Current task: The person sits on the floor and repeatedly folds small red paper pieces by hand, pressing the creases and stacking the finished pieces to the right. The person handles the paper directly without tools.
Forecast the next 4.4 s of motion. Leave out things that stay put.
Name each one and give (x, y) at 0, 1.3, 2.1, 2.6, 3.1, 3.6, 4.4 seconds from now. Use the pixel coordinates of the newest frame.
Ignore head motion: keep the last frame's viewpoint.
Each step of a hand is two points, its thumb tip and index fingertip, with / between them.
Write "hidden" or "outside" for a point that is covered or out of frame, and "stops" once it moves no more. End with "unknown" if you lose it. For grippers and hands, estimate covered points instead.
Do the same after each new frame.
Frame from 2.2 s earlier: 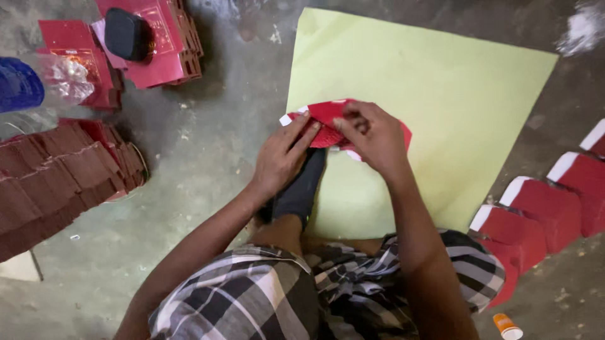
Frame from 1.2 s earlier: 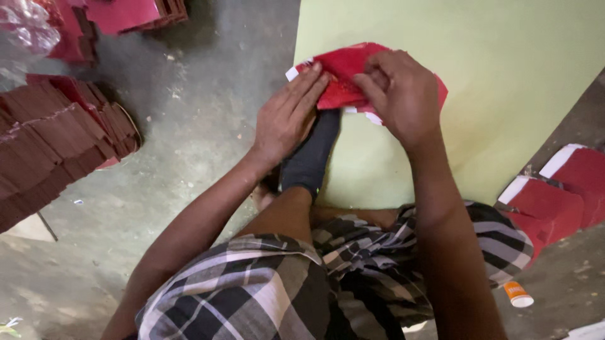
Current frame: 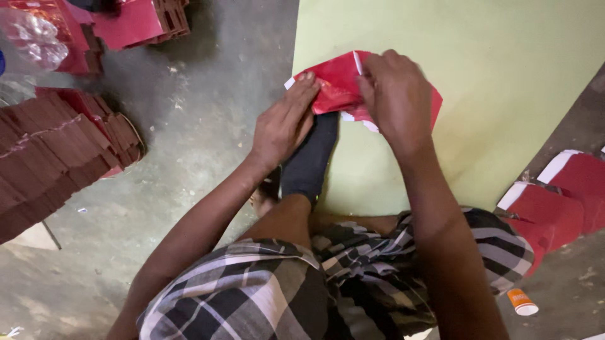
bundle of red folded paper pieces: (346, 87) (353, 88) (376, 93) (374, 100) (374, 102) (392, 107) (380, 121)
left hand: (309, 107)/(315, 81) (309, 105)/(307, 78) (346, 90)/(337, 50) (349, 96)/(338, 51) (345, 94)/(321, 42) (382, 119)/(390, 65) (366, 131)/(368, 94)
right hand: (351, 80)/(363, 66) (339, 77)/(348, 63) (320, 155)/(328, 147) (368, 133)/(384, 98) (412, 136)/(441, 129) (389, 114)/(408, 90) (378, 134)/(401, 117)

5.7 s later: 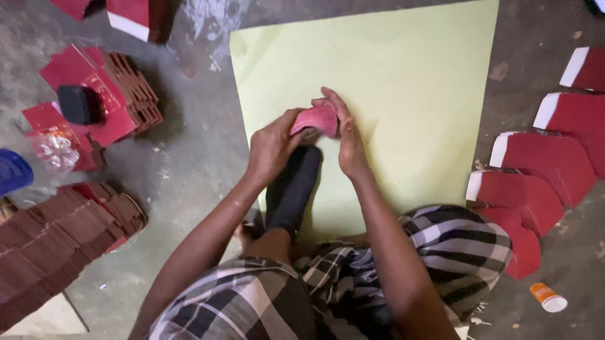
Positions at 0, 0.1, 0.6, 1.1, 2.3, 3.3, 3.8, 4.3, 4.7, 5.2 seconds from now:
bundle of red folded paper pieces: (317, 121) (332, 137) (352, 174) (340, 160) (323, 132) (314, 131) (320, 135) (324, 138) (331, 130) (336, 124)
left hand: (308, 134)/(302, 109) (333, 151)/(322, 138) (346, 179)/(359, 168) (336, 171)/(340, 147) (306, 125)/(313, 116) (299, 102)/(299, 108) (299, 127)/(304, 118) (329, 157)/(320, 123) (324, 139)/(318, 115) (338, 123)/(329, 118)
right hand: (351, 121)/(325, 93) (369, 97)/(341, 117) (356, 159)/(395, 126) (386, 140)/(403, 116) (324, 151)/(359, 102) (312, 151)/(332, 118) (335, 154)/(359, 107) (368, 150)/(365, 99) (375, 130)/(348, 106) (456, 86)/(434, 70)

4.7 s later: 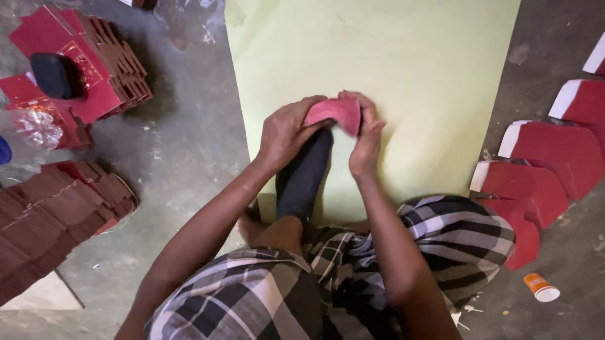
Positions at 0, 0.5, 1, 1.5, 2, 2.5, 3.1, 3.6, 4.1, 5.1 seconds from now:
bundle of red folded paper pieces: (336, 114) (341, 108) (332, 106) (349, 130) (316, 115) (330, 123) (326, 125) (348, 122) (345, 69) (470, 153)
left hand: (328, 124)/(322, 98) (343, 107)/(333, 101) (338, 106)/(331, 104) (352, 148)/(343, 126) (308, 132)/(310, 100) (310, 104)/(317, 108) (310, 119)/(313, 113) (347, 144)/(333, 125) (334, 87)/(319, 65) (459, 160)/(457, 136)
right hand: (383, 117)/(354, 88) (477, 70)/(453, 51) (376, 50)/(369, 27) (402, 83)/(362, 101) (316, 153)/(368, 117) (343, 144)/(362, 95) (366, 113)/(331, 109) (386, 81)/(346, 110) (352, 132)/(356, 102) (486, 172)/(481, 130)

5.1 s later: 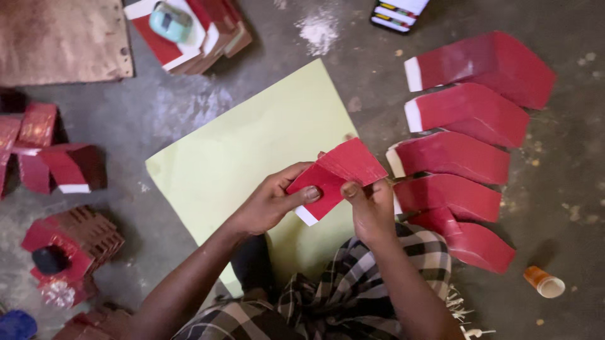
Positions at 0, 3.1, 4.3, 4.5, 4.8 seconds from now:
bundle of red folded paper pieces: (337, 178) outside outside stops
bundle of red folded paper pieces: (482, 68) (482, 68) (469, 49) (384, 60) (337, 88)
left hand: (315, 190)/(326, 169) outside (477, 48)/(485, 12) (399, 48)/(400, 26) (354, 74)/(351, 57)
right hand: (348, 187)/(349, 153) (550, 2)/(557, 20) (481, 54)/(485, 41) (497, 24)/outside (474, 52)/(496, 25)

